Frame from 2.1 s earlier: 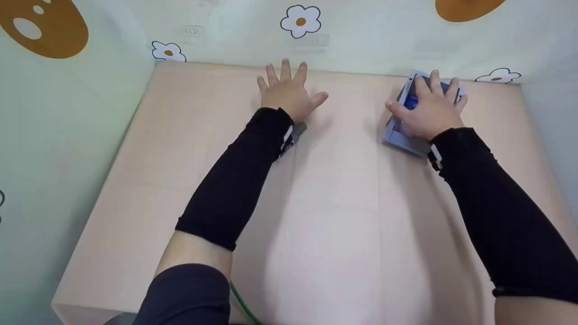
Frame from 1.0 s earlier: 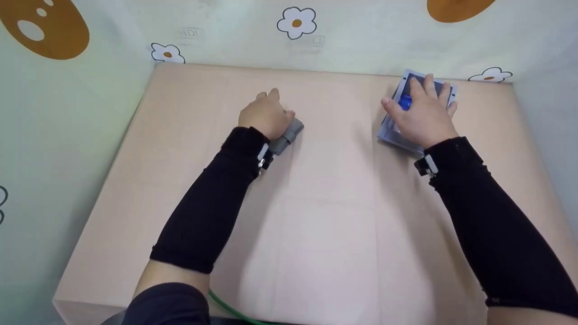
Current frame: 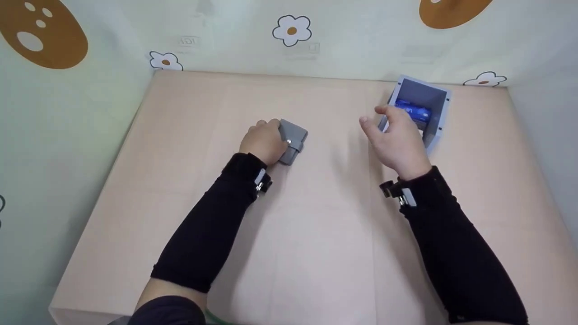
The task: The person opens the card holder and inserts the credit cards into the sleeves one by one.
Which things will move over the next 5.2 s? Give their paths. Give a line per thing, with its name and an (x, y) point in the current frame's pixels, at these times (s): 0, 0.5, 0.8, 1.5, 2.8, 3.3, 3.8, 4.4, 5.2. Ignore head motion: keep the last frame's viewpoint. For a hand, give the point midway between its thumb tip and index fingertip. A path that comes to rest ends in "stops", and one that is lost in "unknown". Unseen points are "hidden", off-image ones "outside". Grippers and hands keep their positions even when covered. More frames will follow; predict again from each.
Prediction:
gray card holder: (289, 142) (317, 159) (332, 163) (334, 162) (336, 164) (336, 164) (336, 164) (342, 165) (339, 162)
left hand: (279, 137) (306, 156) (319, 164) (325, 169) (333, 174) (334, 173) (332, 174) (337, 176) (348, 169)
right hand: (364, 116) (351, 135) (341, 150) (334, 163) (334, 164) (332, 163) (333, 165) (345, 166) (357, 166)

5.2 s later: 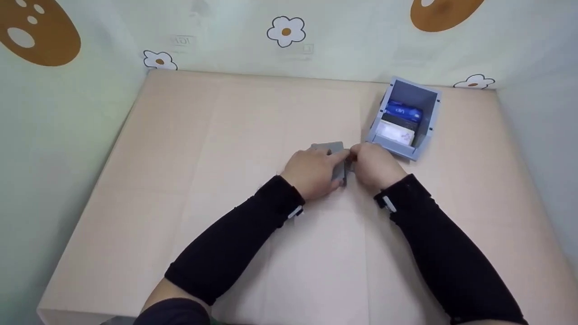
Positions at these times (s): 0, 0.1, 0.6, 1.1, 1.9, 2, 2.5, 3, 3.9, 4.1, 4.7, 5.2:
gray card holder: (332, 162) (331, 161) (330, 165) (323, 163) stops
white patterned credit card: (396, 133) (396, 133) (396, 133) (396, 133) (396, 133) (396, 133) (396, 133) (396, 133) (389, 130) (387, 129) (389, 127) (397, 111)
left hand: (341, 169) (341, 168) (320, 164) (301, 159) (301, 160) (302, 161) (307, 163) (306, 161) (306, 162) (306, 162) (312, 163) (316, 157)
right hand: (351, 165) (350, 165) (352, 164) (352, 161) (345, 162) (345, 158) (394, 123) (396, 136) (396, 130) (396, 130) (397, 123) (404, 114)

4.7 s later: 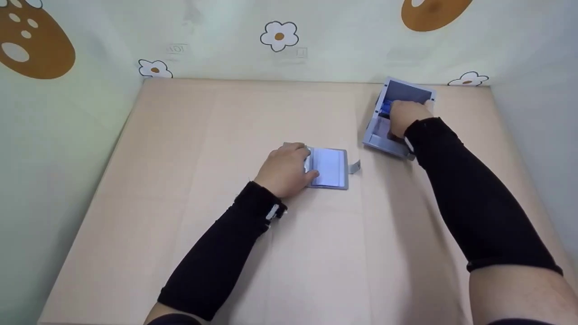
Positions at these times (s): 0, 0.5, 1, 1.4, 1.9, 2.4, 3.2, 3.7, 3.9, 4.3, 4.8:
white patterned credit card: (384, 127) (392, 111) (346, 123) (323, 137) (309, 155) (307, 160) (310, 163) (312, 163) (314, 163) (322, 164) (327, 165)
left hand: (309, 166) (313, 159) (314, 140) (310, 133) (298, 143) (297, 150) (300, 154) (302, 154) (303, 155) (311, 162) (319, 171)
right hand: (393, 123) (399, 113) (354, 121) (328, 135) (338, 150) (338, 161) stops

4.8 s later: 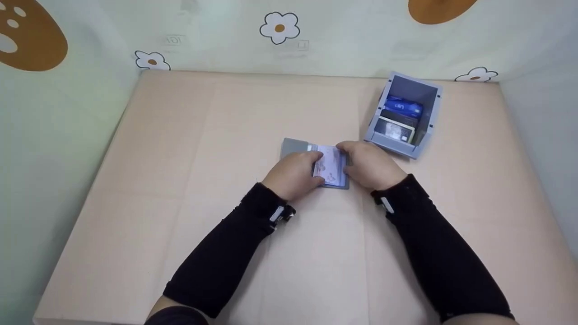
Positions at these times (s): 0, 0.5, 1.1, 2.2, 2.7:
white patterned credit card: (327, 165) (327, 166) (328, 164) (328, 159) (315, 150)
right hand: (339, 160) (339, 159) (340, 158) (339, 148) (335, 150)

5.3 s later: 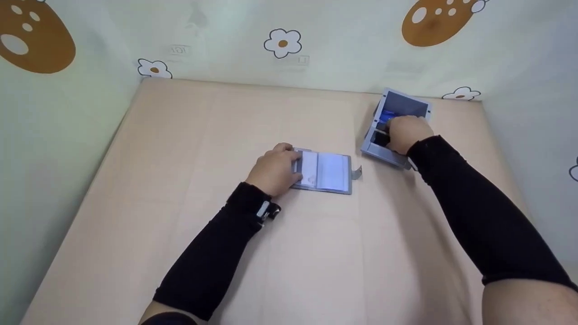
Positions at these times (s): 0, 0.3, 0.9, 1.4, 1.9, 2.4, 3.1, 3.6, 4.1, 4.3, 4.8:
black credit card: (382, 138) (381, 138) (383, 137) (382, 137) (386, 135) (379, 129) (331, 166) (328, 166) (324, 166) (323, 167) (320, 169)
right hand: (388, 144) (387, 142) (388, 141) (388, 138) (389, 134) (383, 124) (334, 158) (331, 156) (328, 156) (327, 156) (323, 158)

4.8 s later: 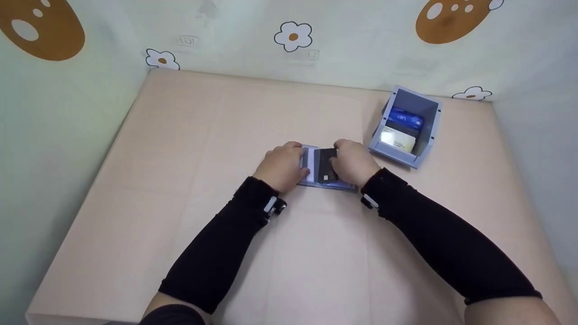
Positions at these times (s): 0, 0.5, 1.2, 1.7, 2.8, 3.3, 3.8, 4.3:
black credit card: (327, 165) (323, 166) (315, 166) stops
right hand: (330, 155) (327, 157) (321, 159) (318, 159) (322, 155) (377, 130) (397, 132) (395, 142)

